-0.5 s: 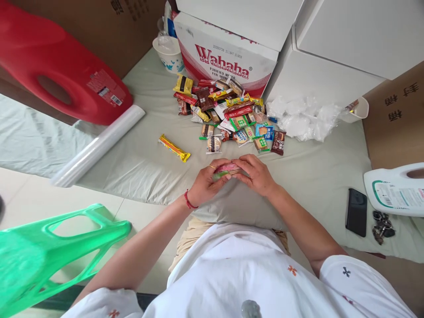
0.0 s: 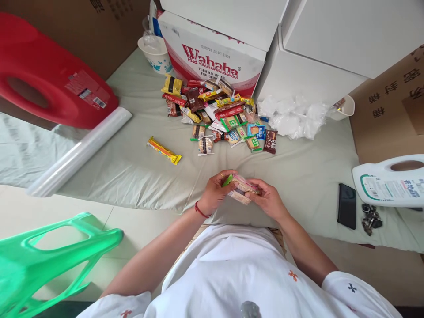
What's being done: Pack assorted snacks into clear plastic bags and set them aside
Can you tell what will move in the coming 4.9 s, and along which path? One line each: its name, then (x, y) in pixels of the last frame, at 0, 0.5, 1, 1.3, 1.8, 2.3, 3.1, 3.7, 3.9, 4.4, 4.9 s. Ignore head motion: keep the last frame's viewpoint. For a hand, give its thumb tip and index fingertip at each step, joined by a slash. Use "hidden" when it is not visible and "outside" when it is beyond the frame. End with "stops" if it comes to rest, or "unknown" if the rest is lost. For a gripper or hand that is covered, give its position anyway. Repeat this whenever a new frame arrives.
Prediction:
pink and green snack packet in clear wrap: (240, 187) (301, 151) (352, 120) stops
clear plastic bag: hidden hidden hidden hidden hidden (255, 127) (245, 172) (228, 168) (230, 166) (234, 164) (247, 163)
left hand: (239, 183)/(237, 175) (214, 189)/(216, 190) (215, 192)/(219, 192) (214, 194)/(218, 194) (218, 194)/(222, 195) (218, 182)/(222, 180) (243, 167)/(236, 166) (228, 166)/(221, 168) (225, 162)/(223, 167) (228, 167)/(222, 171) (214, 167)/(211, 175)

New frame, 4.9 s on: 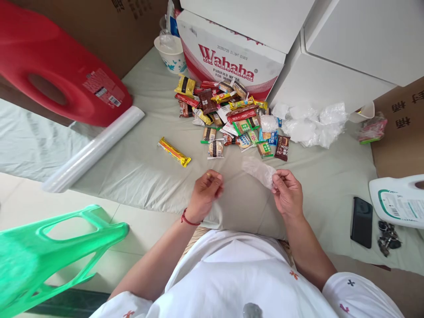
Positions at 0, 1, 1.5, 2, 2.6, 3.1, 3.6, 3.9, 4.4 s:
clear plastic bag: (260, 171) (246, 178) (251, 183) (242, 185) (244, 193) (248, 191) (243, 177) (238, 189) (247, 192)
left hand: (226, 174)/(222, 181) (228, 182)/(225, 188) (251, 189)/(250, 190) (211, 172)/(202, 173) (216, 196)/(213, 195) (235, 167)/(230, 174) (225, 162)/(220, 170) (198, 186)/(193, 184) (242, 177)/(247, 174)
right hand: (272, 176)/(273, 176) (264, 185)/(266, 189) (261, 187)/(263, 189) (276, 196)/(276, 199) (240, 173)/(234, 162) (238, 190)/(230, 193) (265, 194)/(255, 195) (276, 214)/(265, 211) (280, 224)/(270, 221)

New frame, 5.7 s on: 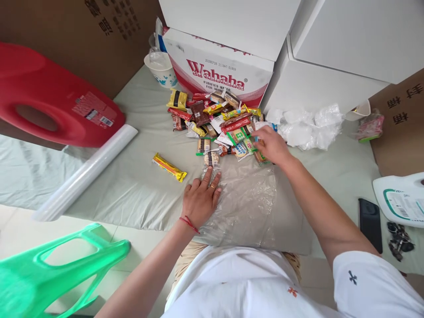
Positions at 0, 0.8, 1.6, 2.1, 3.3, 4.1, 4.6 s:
clear plastic bag: (242, 201) (242, 201) (242, 201) (242, 201) (242, 201) (238, 207) (227, 207)
green and white cracker packets: (240, 134) hidden (234, 184) (230, 197) (230, 198) (232, 200) (232, 196)
left hand: (220, 188)/(219, 174) (220, 189)/(219, 174) (215, 189)/(217, 173) (211, 191)/(217, 173) (210, 190)/(212, 173) (203, 189)/(205, 177) (194, 201)/(204, 202)
right hand: (255, 143)/(251, 137) (229, 137)/(219, 131) (239, 192)/(234, 180) (232, 205)/(227, 185) (226, 206)/(224, 183) (236, 190)/(232, 189) (238, 208)/(227, 206)

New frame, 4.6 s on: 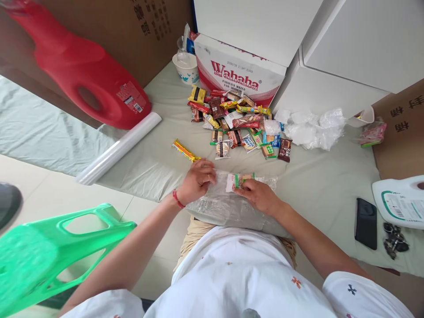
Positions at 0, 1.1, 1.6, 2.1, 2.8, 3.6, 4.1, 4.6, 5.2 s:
clear plastic bag: (232, 196) (247, 187) (251, 181) (255, 178) (248, 178) (236, 185) (237, 186) (241, 177) (240, 179)
green and white cracker packets: (239, 182) (243, 178) (246, 178) (251, 179) (246, 177) (237, 184) (236, 185) (240, 177) (239, 179)
left hand: (206, 181)/(215, 184) (238, 178)/(241, 180) (238, 172)/(237, 174) (244, 178)/(255, 176) (245, 183)/(250, 179) (226, 194)/(219, 196) (239, 181)/(239, 183) (239, 182)/(244, 180) (235, 176)/(239, 171)
right hand: (244, 193)/(234, 191) (251, 194)/(235, 192) (263, 200)/(260, 175) (263, 166)/(266, 161) (253, 169)/(251, 171) (242, 193)/(238, 178) (238, 195)/(233, 186) (242, 203)/(237, 185) (249, 194)/(239, 178)

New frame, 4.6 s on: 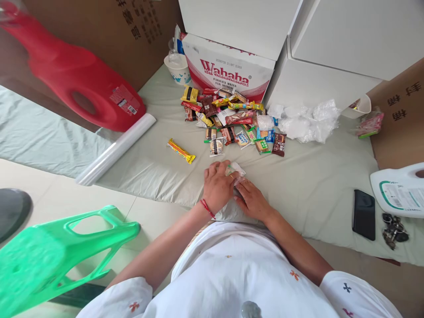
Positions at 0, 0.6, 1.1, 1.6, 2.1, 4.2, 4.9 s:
pink and green snack packet in clear wrap: (370, 124) (370, 124) (370, 124) (370, 124) (370, 124) (373, 131) (247, 182)
clear plastic bag: (235, 173) (235, 176) (232, 178) (244, 168) (248, 168) (348, 121) (348, 121)
green and white cracker packets: (235, 173) (235, 176) (232, 178) (244, 164) (248, 165) (348, 121) (348, 121)
left hand: (233, 178)/(238, 175) (228, 172)/(233, 167) (226, 166)/(232, 166) (242, 167)/(239, 168) (249, 174)/(244, 176) (216, 190)/(216, 189) (234, 167)/(235, 167)
right hand: (236, 198)/(231, 181) (244, 189)/(233, 174) (236, 185)/(233, 168) (245, 167)/(239, 170) (251, 175)/(247, 174) (364, 143)/(367, 144) (259, 196)/(256, 182)

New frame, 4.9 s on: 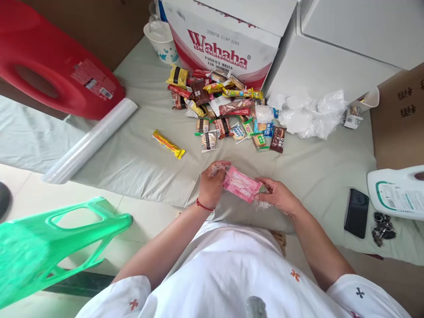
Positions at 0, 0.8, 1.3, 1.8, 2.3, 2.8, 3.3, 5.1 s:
pink and green snack packet in clear wrap: (240, 184) (244, 187) (243, 189) (244, 188) (247, 186) (241, 180) (238, 173) (375, 128)
left hand: (227, 165)/(229, 165) (247, 200)/(252, 187) (235, 208)/(248, 187) (231, 195)/(245, 194) (239, 190)/(245, 183) (231, 183)/(244, 176) (223, 165)/(228, 160) (198, 181)/(198, 181)
right hand: (254, 197)/(251, 181) (255, 190)/(253, 190) (244, 201)/(242, 184) (251, 200)/(241, 184) (252, 200)/(241, 191) (244, 198)/(233, 187) (247, 181)/(238, 169) (395, 124)/(373, 131)

